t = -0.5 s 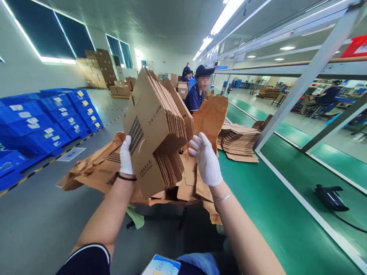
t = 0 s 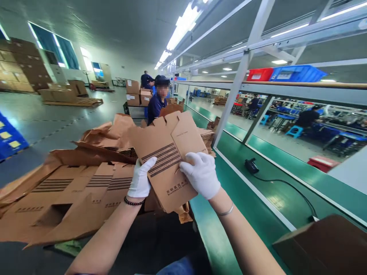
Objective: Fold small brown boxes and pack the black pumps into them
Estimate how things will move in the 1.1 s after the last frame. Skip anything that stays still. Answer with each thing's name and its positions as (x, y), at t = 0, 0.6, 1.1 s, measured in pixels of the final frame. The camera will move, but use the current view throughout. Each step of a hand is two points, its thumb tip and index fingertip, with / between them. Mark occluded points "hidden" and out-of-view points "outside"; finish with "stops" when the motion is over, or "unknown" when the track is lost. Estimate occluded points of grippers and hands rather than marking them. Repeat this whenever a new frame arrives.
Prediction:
stack of flat brown box blanks: (169, 160) (196, 171) (183, 161)
thin pale binding string: (177, 150) (215, 184) (262, 188)
left hand: (155, 158)/(152, 152) (183, 165)/(186, 161) (171, 160)/(177, 158)
right hand: (183, 164)/(182, 164) (224, 194)/(222, 200) (263, 192)/(261, 197)

